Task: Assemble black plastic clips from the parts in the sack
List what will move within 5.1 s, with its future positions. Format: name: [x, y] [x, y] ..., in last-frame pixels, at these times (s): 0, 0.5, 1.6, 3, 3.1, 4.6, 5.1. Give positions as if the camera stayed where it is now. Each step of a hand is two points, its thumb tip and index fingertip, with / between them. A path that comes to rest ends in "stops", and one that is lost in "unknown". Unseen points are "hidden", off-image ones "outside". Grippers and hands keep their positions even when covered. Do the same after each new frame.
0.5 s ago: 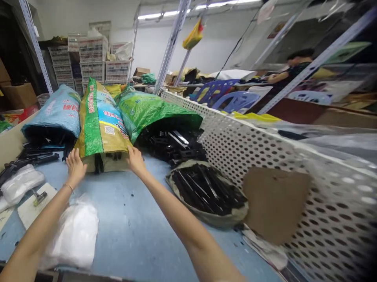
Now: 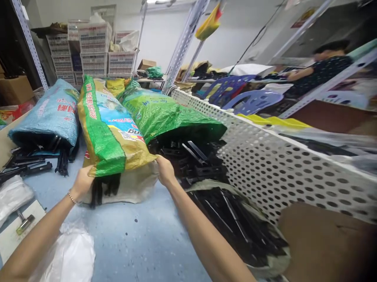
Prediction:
yellow woven sack with green stripe: [110, 135] [100, 133] [102, 147] stops
black plastic clip: hidden hidden outside [100, 269] [101, 268] [91, 246] hidden
bunch of black plastic clip parts: hidden hidden hidden hidden hidden [100, 191] [115, 214]
left hand: [92, 163]/[93, 165] [60, 175]/[57, 169] outside/[98, 245] unknown
right hand: [147, 154]/[145, 160] [132, 177]/[132, 175] [112, 274]/[113, 277] [111, 246]/[113, 261] [112, 244]/[112, 264] [103, 273]/[110, 281] [118, 230]/[121, 220]

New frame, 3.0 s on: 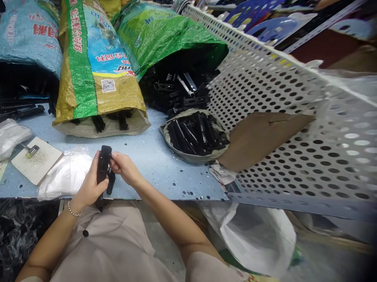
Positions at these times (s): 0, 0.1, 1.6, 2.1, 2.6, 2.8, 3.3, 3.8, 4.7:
black plastic clip: [104, 167] [104, 166] [94, 162] hidden hidden hidden hidden hidden hidden
bunch of black plastic clip parts: hidden hidden [98, 124] [112, 137] [102, 164] [96, 162] [103, 166] [104, 170] [102, 184]
right hand: [111, 152]/[113, 163] [112, 152]/[112, 164] [106, 172]/[111, 177] [116, 148]/[117, 142] [109, 149]/[110, 155] [104, 169]/[106, 172] [104, 179]/[107, 194] [114, 162]/[116, 167] [114, 179]/[122, 187]

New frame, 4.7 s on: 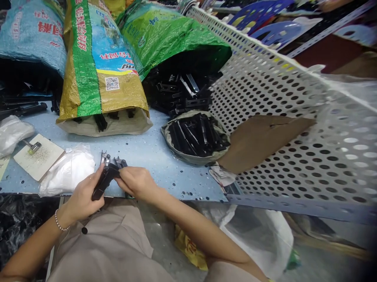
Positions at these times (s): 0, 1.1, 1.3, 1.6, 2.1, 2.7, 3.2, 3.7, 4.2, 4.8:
bunch of black plastic clip parts: [105, 181] [102, 182] [101, 180] [99, 180] [99, 178] [96, 174] [97, 177] [96, 183] [95, 180] [117, 174]
left hand: [100, 191]/[102, 163] [96, 195]/[100, 165] [97, 192]/[98, 162] [95, 194]/[97, 164] [100, 189]/[95, 161] [99, 187]/[93, 160] [99, 188]/[95, 161] [99, 190]/[100, 166] [100, 187]/[97, 164] [108, 167]/[105, 160]
right hand: [116, 176]/[124, 185] [113, 179]/[121, 182] [115, 164]/[112, 183] [109, 176]/[115, 176] [108, 162]/[109, 176] [106, 165]/[109, 161] [105, 163]/[107, 165] [108, 173]/[109, 167] [106, 169]/[106, 165] [130, 160]/[134, 157]

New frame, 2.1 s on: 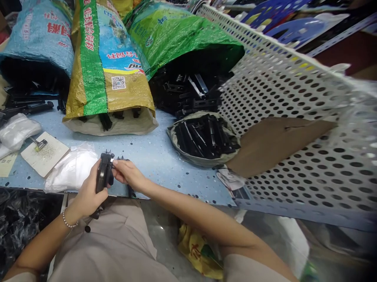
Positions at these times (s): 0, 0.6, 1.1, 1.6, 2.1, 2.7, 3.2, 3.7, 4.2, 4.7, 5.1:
bunch of black plastic clip parts: [104, 175] [100, 171] [101, 175] [100, 180] [99, 178] [120, 174] [116, 177] [116, 177] [116, 177] [116, 177] hidden
black plastic clip: [105, 121] [105, 121] [105, 121] [105, 121] [105, 121] [105, 121] [105, 126] [98, 163] [97, 164] [107, 176] hidden
left hand: [104, 187]/[99, 160] [102, 185]/[97, 158] [102, 186]/[100, 160] [103, 188]/[104, 165] [103, 185]/[101, 162] [112, 167]/[109, 159] [99, 153]/[96, 143] [102, 163]/[95, 147] [97, 157]/[96, 149] [105, 164]/[105, 157] [101, 144]/[102, 145]
right hand: [113, 160]/[113, 175] [110, 163]/[114, 160] [110, 162]/[111, 164] [112, 171]/[113, 166] [110, 168]/[110, 164] [134, 160]/[138, 157] [107, 129]/[106, 134] [104, 155]/[109, 152] [103, 181]/[110, 183] [123, 115]/[123, 117] [114, 165]/[111, 162]

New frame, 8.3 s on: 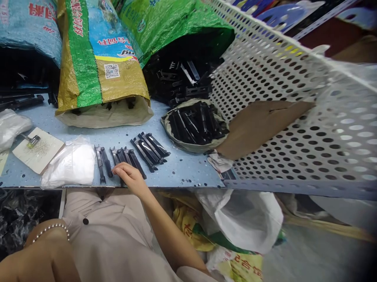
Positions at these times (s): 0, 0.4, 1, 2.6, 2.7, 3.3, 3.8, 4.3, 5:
black plastic clip: [103, 164] [103, 164] [106, 157] hidden hidden hidden hidden hidden hidden
black plastic clip pair: [120, 161] [120, 161] [120, 161] [120, 167] [120, 167] [94, 161] [98, 171] [73, 182] hidden
small clear plastic bag: hidden hidden hidden hidden hidden [74, 164] [75, 164] [78, 178] hidden
right hand: [116, 168]/[113, 174] [107, 166]/[108, 161] [103, 160]/[99, 157] [124, 172]/[127, 163] [125, 172]/[127, 163] [97, 169]/[95, 168] [102, 179]/[99, 178] [88, 192]/[83, 189] [139, 172]/[140, 168]

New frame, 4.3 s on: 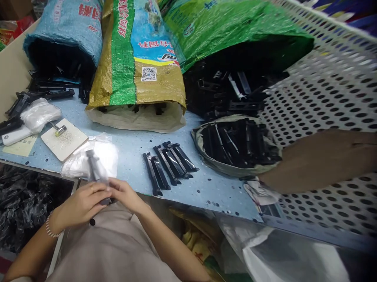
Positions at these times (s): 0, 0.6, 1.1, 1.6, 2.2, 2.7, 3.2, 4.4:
black plastic clip pair: [156, 173] [154, 172] [127, 158] [128, 157] [132, 166] [106, 170] hidden hidden
black plastic clip pair: [168, 164] [168, 164] [168, 164] [168, 164] [168, 164] [168, 164] [168, 162] [128, 150]
small clear plastic bag: hidden hidden [98, 157] [99, 158] [99, 159] [107, 168] hidden hidden
left hand: [97, 204]/[110, 193] [90, 185]/[92, 184] [105, 160]/[102, 162] [100, 158]/[102, 155] [96, 160]/[103, 151] [112, 202]/[124, 184] [57, 196]/[59, 194] [96, 161]/[105, 156]
right hand: [106, 188]/[101, 183] [158, 180]/[159, 177] [125, 169]/[122, 169] [124, 166]/[121, 164] [127, 177]/[121, 176] [108, 185]/[105, 184] [176, 172]/[178, 164] [129, 163]/[125, 161]

